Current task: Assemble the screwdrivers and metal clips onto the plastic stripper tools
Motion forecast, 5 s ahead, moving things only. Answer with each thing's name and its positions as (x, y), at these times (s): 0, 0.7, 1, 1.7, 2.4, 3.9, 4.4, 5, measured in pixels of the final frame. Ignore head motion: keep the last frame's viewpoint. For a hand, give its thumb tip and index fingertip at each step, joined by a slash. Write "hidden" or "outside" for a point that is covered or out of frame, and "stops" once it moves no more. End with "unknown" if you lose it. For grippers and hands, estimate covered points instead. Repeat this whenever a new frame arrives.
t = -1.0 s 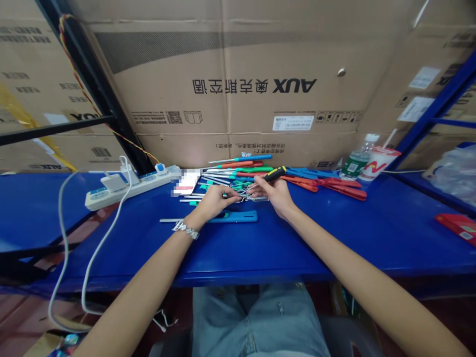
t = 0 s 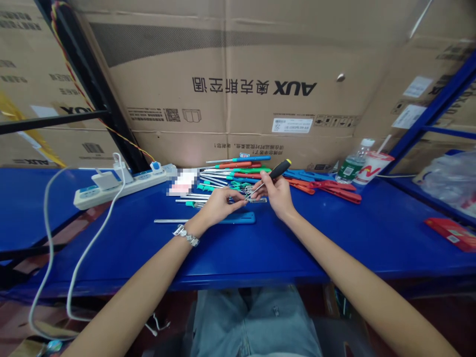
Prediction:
black and yellow screwdriver: (274, 175) (266, 176) (263, 176) (257, 180) (249, 176) (257, 177) stops
left hand: (247, 203)/(247, 203) (247, 218)/(243, 212) (246, 219)/(243, 212) (247, 219)/(242, 212) (254, 177)/(249, 170) (263, 161)/(267, 169) (261, 165)/(266, 170) (267, 168)/(267, 163)
right hand: (260, 169)/(260, 181) (252, 179)/(255, 185) (248, 181)/(252, 185) (241, 188)/(249, 189) (238, 187)/(241, 189) (248, 189)/(250, 189) (247, 191)/(250, 192) (243, 191)/(252, 195)

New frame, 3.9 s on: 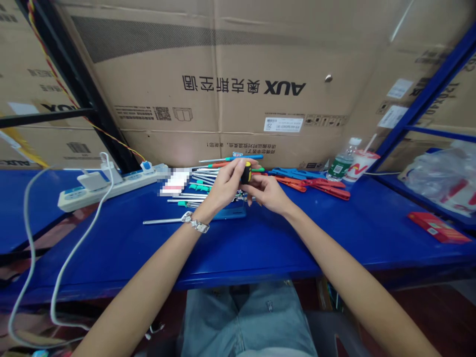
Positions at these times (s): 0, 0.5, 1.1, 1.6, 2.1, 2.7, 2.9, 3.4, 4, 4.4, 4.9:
black and yellow screwdriver: (246, 177) (245, 178) (247, 178) (245, 174) (245, 178) (245, 179) (246, 178) (240, 178) (265, 199) (268, 208) (267, 209)
blue long-nozzle plastic tool: (223, 214) (223, 214) (223, 214) (223, 214) (223, 214) (223, 214) (227, 211) (227, 213) (231, 216) (231, 216) (237, 180)
left hand: (252, 160)/(257, 168) (250, 164)/(256, 169) (256, 167)/(257, 163) (258, 168)/(254, 163) (255, 162)/(253, 158) (243, 185)/(242, 182) (242, 217)/(239, 208) (243, 219)/(239, 213) (248, 223)/(243, 213) (238, 221)/(233, 214) (230, 188)/(236, 176)
right hand: (238, 188)/(241, 188) (237, 190)/(241, 191) (234, 190)/(243, 194) (234, 192)/(242, 192) (236, 190)/(244, 189) (238, 191)/(240, 191) (237, 191)/(240, 188) (236, 188)/(237, 190) (255, 191)/(266, 201) (258, 202)/(271, 207) (251, 186)/(248, 183)

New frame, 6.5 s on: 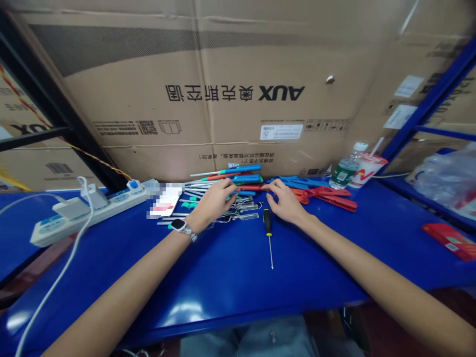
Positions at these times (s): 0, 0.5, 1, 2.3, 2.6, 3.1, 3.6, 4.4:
red plastic handle shell: hidden hidden (302, 196) (269, 194) (246, 211) (229, 241) (231, 244) (231, 244)
left hand: (237, 193)/(239, 194) (284, 190)/(286, 189) (294, 197)/(292, 192) (264, 208)/(265, 197) (242, 207)/(239, 207) (211, 237)/(208, 239) (216, 216)/(219, 214) (210, 223)/(212, 218)
right hand: (268, 194)/(260, 190) (304, 199)/(299, 187) (312, 198)/(297, 186) (271, 191)/(264, 181) (241, 211)/(237, 199) (236, 247)/(233, 237) (241, 219)/(242, 219) (236, 213)/(237, 215)

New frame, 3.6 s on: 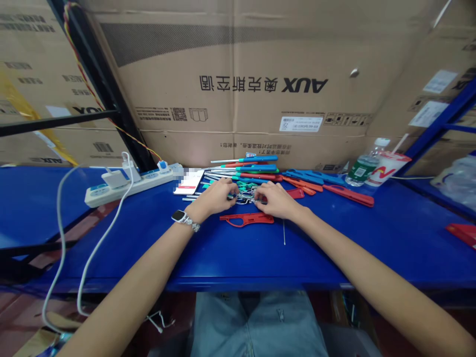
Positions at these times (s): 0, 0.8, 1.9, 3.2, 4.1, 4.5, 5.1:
metal nozzle with wired igniter assembly: (237, 197) (233, 197) (230, 175) (223, 205) (224, 217) stops
left hand: (233, 197)/(236, 195) (227, 202)/(229, 198) (231, 174)/(233, 173) (229, 207)/(226, 215) (246, 225)/(243, 227) (245, 220)/(243, 220) (243, 215)/(243, 218)
right hand: (256, 202)/(257, 201) (253, 193)/(254, 195) (235, 189)/(238, 194) (249, 218)/(250, 214) (250, 223)/(248, 224) (255, 227)/(244, 221) (256, 231)/(246, 219)

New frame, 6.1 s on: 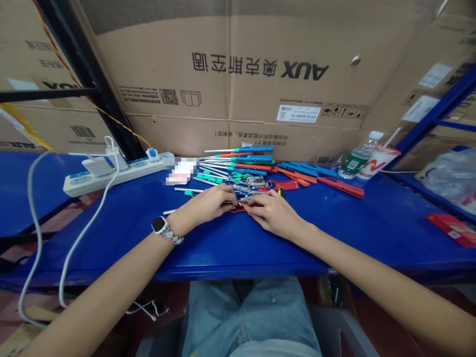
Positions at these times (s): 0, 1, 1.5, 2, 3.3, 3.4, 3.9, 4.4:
metal nozzle with wired igniter assembly: (216, 205) (219, 205) (217, 205) (227, 199) (226, 204) stops
left hand: (234, 206)/(236, 208) (242, 211)/(241, 216) (243, 209)/(243, 209) (245, 200)/(238, 198) (244, 210)/(244, 204) (244, 210)/(244, 204) (242, 210)/(233, 205) (241, 210)/(230, 202)
right hand: (247, 211)/(245, 215) (252, 211)/(244, 208) (251, 198)/(252, 198) (252, 197)/(253, 197) (253, 207)/(248, 204) stops

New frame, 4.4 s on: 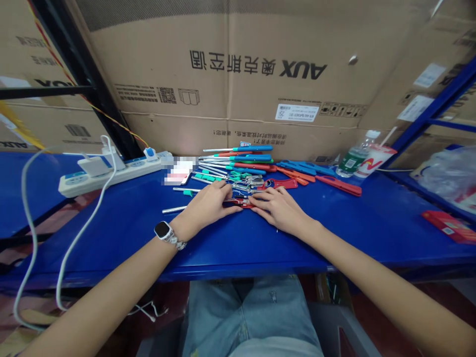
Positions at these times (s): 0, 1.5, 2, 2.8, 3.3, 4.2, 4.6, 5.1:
red plastic handle shell: (244, 204) (234, 207) (234, 206) (233, 206) (232, 205) stops
metal nozzle with wired igniter assembly: (223, 203) (218, 203) (218, 203) (218, 201) (215, 201) (213, 202) (212, 201) (208, 203)
left hand: (241, 209)/(230, 201) (227, 202)/(229, 205) (226, 201)/(228, 205) (225, 199)/(223, 206) (215, 208)/(228, 201) (218, 211)/(230, 203) (215, 209)/(226, 203) (210, 205)/(217, 204)
right hand: (253, 208)/(246, 201) (237, 200)/(237, 204) (237, 200)/(237, 205) (238, 200)/(236, 204) (238, 209)/(237, 206) (232, 216)/(233, 204) stops

